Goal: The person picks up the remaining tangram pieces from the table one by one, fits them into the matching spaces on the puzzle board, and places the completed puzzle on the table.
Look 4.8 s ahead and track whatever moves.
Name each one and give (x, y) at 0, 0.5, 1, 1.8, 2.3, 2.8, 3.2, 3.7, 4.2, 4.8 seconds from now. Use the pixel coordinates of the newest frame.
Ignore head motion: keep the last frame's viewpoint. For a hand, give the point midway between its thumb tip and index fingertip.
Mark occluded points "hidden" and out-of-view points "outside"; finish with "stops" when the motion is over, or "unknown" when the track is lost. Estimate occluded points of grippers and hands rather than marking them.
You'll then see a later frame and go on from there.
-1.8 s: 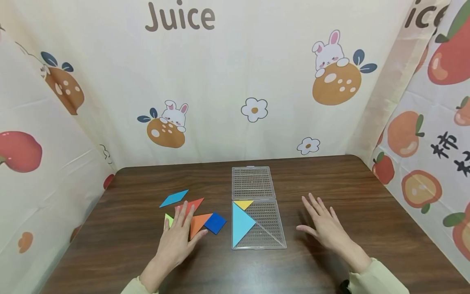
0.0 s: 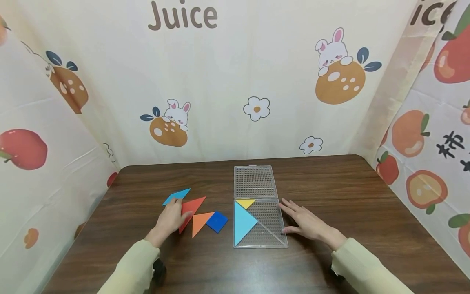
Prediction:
large red triangle tangram piece: (189, 210) (188, 209) (188, 209) (187, 211) (187, 211) (189, 210) (187, 210) (187, 207) (189, 204) (198, 205)
left hand: (185, 208) (184, 214) (184, 213) (183, 213) (184, 212) (187, 210) (186, 208) (185, 204) (185, 201) (195, 203)

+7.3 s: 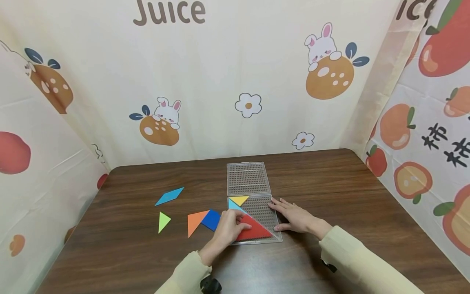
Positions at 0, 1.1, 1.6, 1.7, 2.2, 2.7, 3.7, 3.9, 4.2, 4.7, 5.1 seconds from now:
left hand: (251, 224) (257, 228) (257, 228) (257, 228) (256, 227) (255, 227) (253, 234) (253, 234) (251, 233) (241, 222) (222, 215)

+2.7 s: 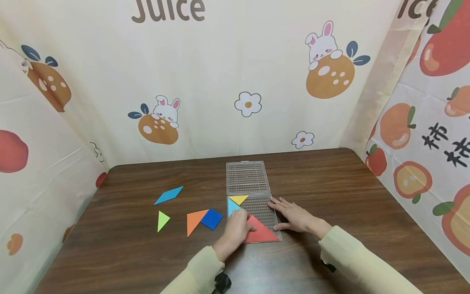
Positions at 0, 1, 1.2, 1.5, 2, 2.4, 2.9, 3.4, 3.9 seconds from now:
left hand: (255, 226) (252, 234) (252, 234) (251, 232) (241, 222) (222, 214) (198, 206) (177, 198) (174, 195)

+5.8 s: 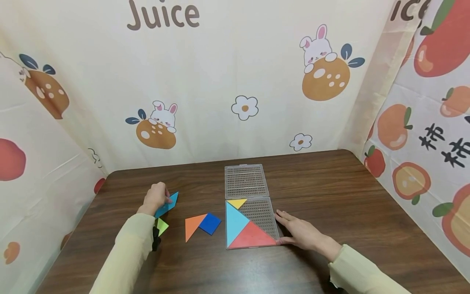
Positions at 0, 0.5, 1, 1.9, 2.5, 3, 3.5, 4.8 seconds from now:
blue parallelogram tangram piece: (167, 205) (175, 202) (191, 203) (222, 212) (241, 218) (253, 218) (263, 220) (268, 224)
left hand: (168, 202) (174, 197) (190, 197) (219, 206) (238, 212) (250, 213) (260, 216) (264, 222)

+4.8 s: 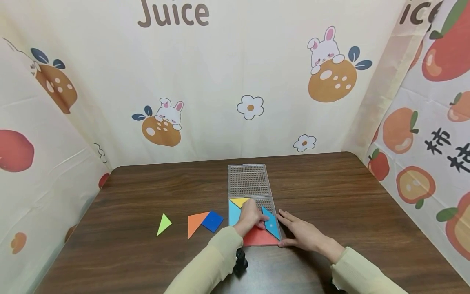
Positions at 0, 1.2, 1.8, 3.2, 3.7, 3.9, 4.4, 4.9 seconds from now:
left hand: (267, 221) (265, 216) (257, 211) (222, 224) stops

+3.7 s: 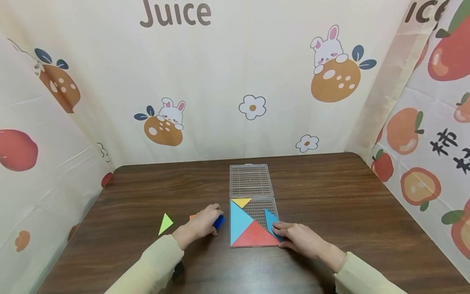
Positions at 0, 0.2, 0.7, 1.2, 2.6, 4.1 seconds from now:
dark blue square tangram piece: (219, 222) (219, 221) (219, 221) (216, 221) (226, 215) (250, 205)
left hand: (220, 227) (219, 227) (221, 226) (221, 224) (230, 210) (246, 199)

